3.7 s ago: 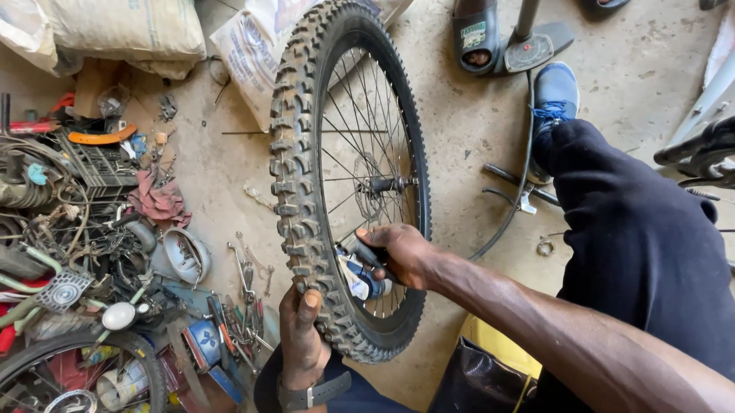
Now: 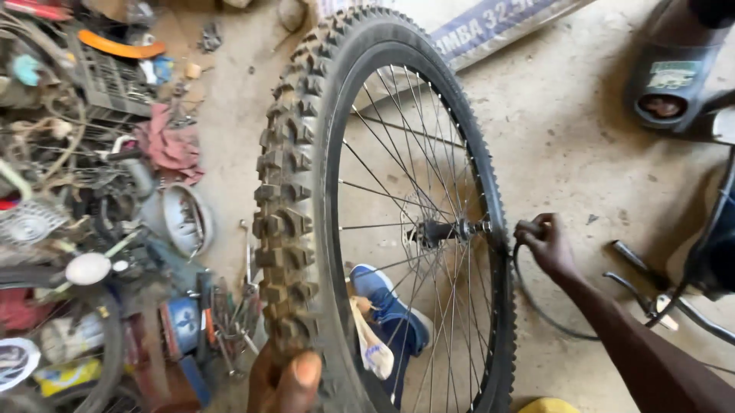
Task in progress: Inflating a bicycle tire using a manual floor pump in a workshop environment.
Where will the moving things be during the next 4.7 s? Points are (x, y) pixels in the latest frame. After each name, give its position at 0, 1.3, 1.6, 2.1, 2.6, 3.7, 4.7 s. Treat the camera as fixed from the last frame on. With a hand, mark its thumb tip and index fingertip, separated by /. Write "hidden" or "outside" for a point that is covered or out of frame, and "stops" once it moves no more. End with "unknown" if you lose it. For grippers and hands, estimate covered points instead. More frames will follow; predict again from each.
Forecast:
bicycle wheel with knobby tire: (390, 229) (417, 289) (415, 297) (410, 297) (410, 294) (412, 278) (399, 267)
grey pump hose with nozzle: (591, 337) (648, 336) (645, 309) (632, 305) (621, 292) (602, 264) (588, 250)
white plastic scrap: (372, 344) (367, 348) (365, 359) (361, 342) (367, 344) (372, 374) (364, 368)
left hand: (303, 363)/(313, 348) (324, 393)/(334, 398) outside/(350, 349) outside/(345, 354) outside/(344, 363) outside/(342, 378) outside/(315, 394)
right hand: (521, 235)/(534, 224) (384, 373)/(383, 375) (367, 396)/(381, 388) (388, 380)/(390, 378) (374, 377)/(369, 374) (374, 371)/(390, 365) (365, 360)/(393, 362)

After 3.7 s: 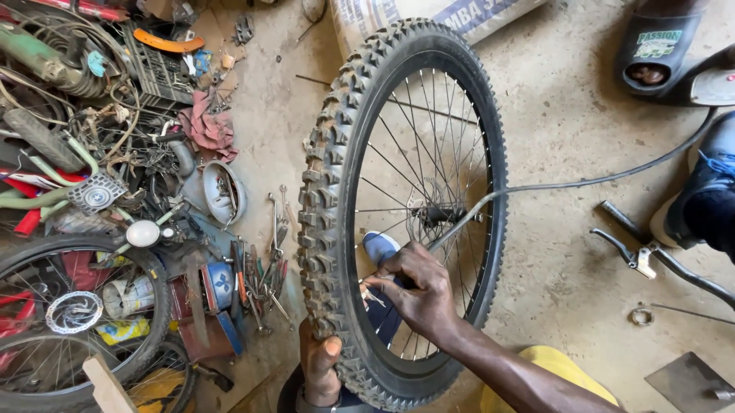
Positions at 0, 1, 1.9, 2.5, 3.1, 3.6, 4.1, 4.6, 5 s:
bicycle wheel with knobby tire: (402, 213) (397, 215) (405, 214) (411, 214) (411, 212) (412, 195) (407, 200) (422, 209) (431, 213)
grey pump hose with nozzle: (557, 186) (556, 183) (568, 168) (570, 170) (594, 172) (590, 159) (605, 192) (628, 230) (643, 239)
white plastic scrap: (369, 293) (363, 288) (372, 271) (384, 262) (402, 247) (402, 247) (402, 247) hidden hidden
left hand: (334, 342)/(344, 296) (324, 343)/(325, 318) (323, 300)/(333, 313) (334, 293)/(355, 294) (331, 301)/(343, 313) (297, 268)/(327, 238) (290, 276)/(316, 250) (338, 299)/(351, 290) (366, 313)/(371, 315)
right hand: (367, 283)/(380, 278) (364, 284)/(387, 285) (377, 271)/(366, 263) (379, 266)/(367, 258) (433, 262)/(412, 221) (379, 244)/(388, 217) (401, 245)/(392, 224) (421, 233)/(419, 235) (419, 246)/(422, 253)

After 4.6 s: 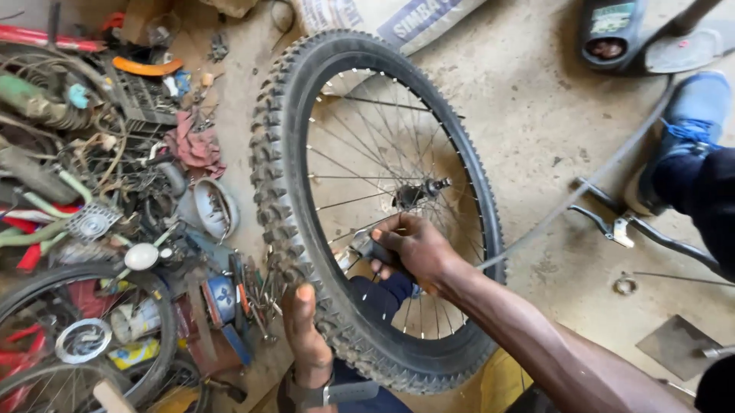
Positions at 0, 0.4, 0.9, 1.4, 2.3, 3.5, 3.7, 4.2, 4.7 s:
bicycle wheel with knobby tire: (379, 209) (384, 211) (389, 218) (390, 228) (393, 246) (395, 251) (391, 257) (403, 248) (400, 248)
grey pump hose with nozzle: (563, 206) (574, 213) (592, 241) (594, 248) (621, 285) (608, 287) (612, 293) (629, 295) (622, 298)
left hand: (305, 304)/(318, 294) (329, 314)/(338, 316) (350, 326)/(354, 305) (358, 333)/(340, 276) (357, 330)/(372, 263) (368, 311)/(380, 254) (361, 327)/(374, 251) (367, 319)/(379, 257) (368, 307)/(376, 247)
right hand: (377, 231)/(376, 233) (376, 245)/(380, 251) (382, 263)/(383, 266) (384, 269)/(390, 268) (394, 274)/(395, 267) (393, 261)/(402, 240) (391, 266)/(396, 250) (394, 264)/(395, 249) (395, 270)/(396, 243)

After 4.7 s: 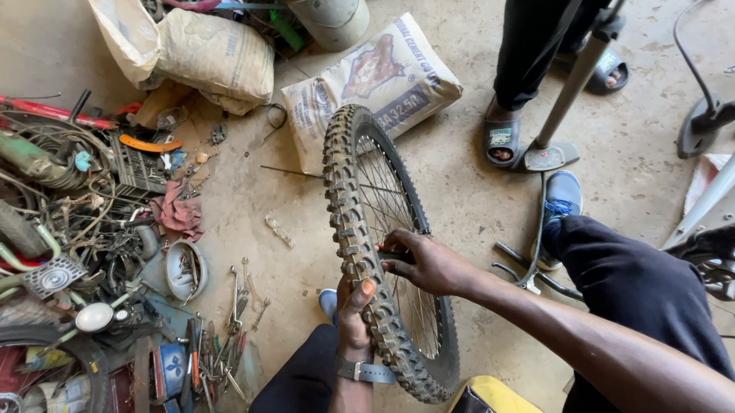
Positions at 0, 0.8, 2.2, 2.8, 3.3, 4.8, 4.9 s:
bicycle wheel with knobby tire: (390, 248) (397, 244) (404, 242) (408, 241) (408, 240) (400, 242) (400, 241)
grey pump hose with nozzle: (528, 273) (523, 277) (535, 281) (538, 283) (539, 284) (529, 285) (529, 284)
left hand: (367, 288)/(372, 252) (372, 299)/(370, 249) (380, 290)/(383, 245) (382, 287)/(384, 243) stops
right hand: (386, 266)/(385, 251) (389, 279)/(387, 268) (396, 272)/(396, 262) (401, 268)/(397, 256) stops

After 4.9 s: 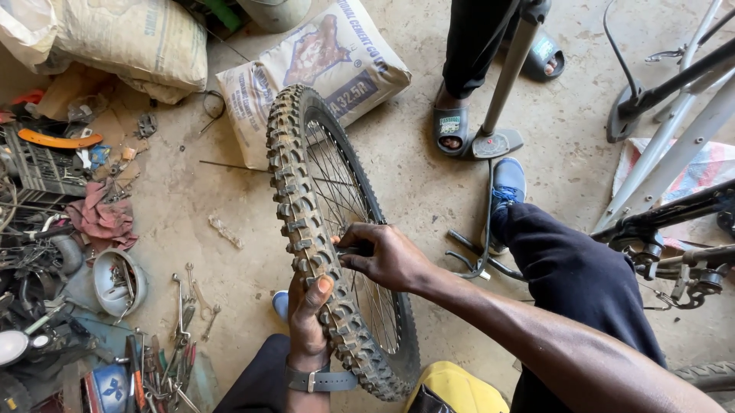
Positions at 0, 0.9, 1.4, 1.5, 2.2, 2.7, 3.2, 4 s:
bicycle wheel with knobby tire: (342, 239) (343, 238) (343, 238) (343, 239) (340, 241) (335, 243) (337, 249) (336, 253)
grey pump hose with nozzle: (474, 273) (474, 274) (476, 274) (475, 274) (474, 273) (470, 270) (471, 274) (449, 252)
left hand: (322, 285)/(326, 240) (322, 284)/(327, 241) (323, 284)/(328, 241) (323, 283)/(325, 239) (323, 284)/(327, 241) (334, 284)/(320, 253) (332, 284)/(315, 245) (328, 310)/(328, 260)
right hand: (344, 265)/(341, 251) (345, 264)/(341, 250) (344, 264)/(341, 248) (345, 264)/(341, 250) (345, 266)/(341, 247) (337, 268)/(339, 250) (338, 274)/(342, 250) (348, 283)/(343, 254)

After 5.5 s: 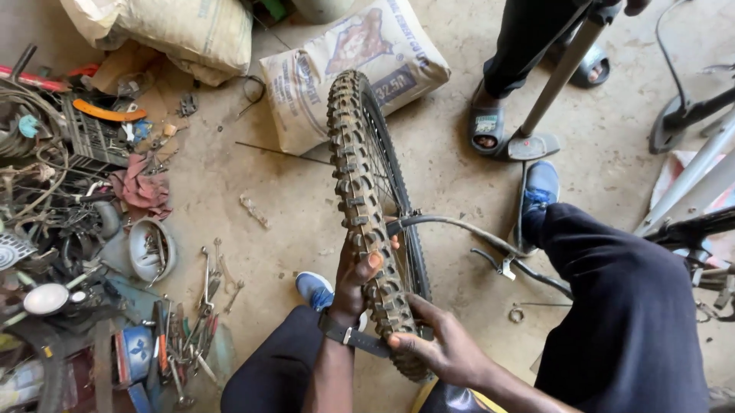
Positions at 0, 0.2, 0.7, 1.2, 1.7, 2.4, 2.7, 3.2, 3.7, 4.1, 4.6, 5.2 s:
bicycle wheel with knobby tire: (377, 224) (373, 222) (374, 222) (393, 208) (399, 212) (396, 211) (397, 211) (399, 212) (392, 218) (395, 226) stops
grey pump hose with nozzle: (488, 236) (487, 233) (488, 234) (509, 231) (515, 234) (513, 229) (512, 229) (513, 230) (508, 229) (500, 229) (516, 234) (513, 233)
left hand: (374, 262)/(380, 224) (370, 259)/(381, 223) (367, 254)/(379, 216) (386, 254)/(396, 214) (388, 257)/(398, 216) (381, 251)/(394, 214) (386, 252)/(397, 213) (385, 252)/(398, 213) (384, 251)/(394, 213) (381, 248)/(383, 210) (388, 257)/(395, 227) (385, 255)/(384, 219)
right hand: (389, 339)/(387, 311) (390, 340)/(387, 297) (385, 335)/(381, 299) (411, 322)/(396, 309) (421, 322)/(398, 306) (414, 316)/(397, 304) (406, 320)/(395, 299) (406, 322)/(398, 306) (400, 324)/(396, 307) (432, 275)/(428, 265) (359, 188)/(368, 195) (361, 188)/(381, 171)

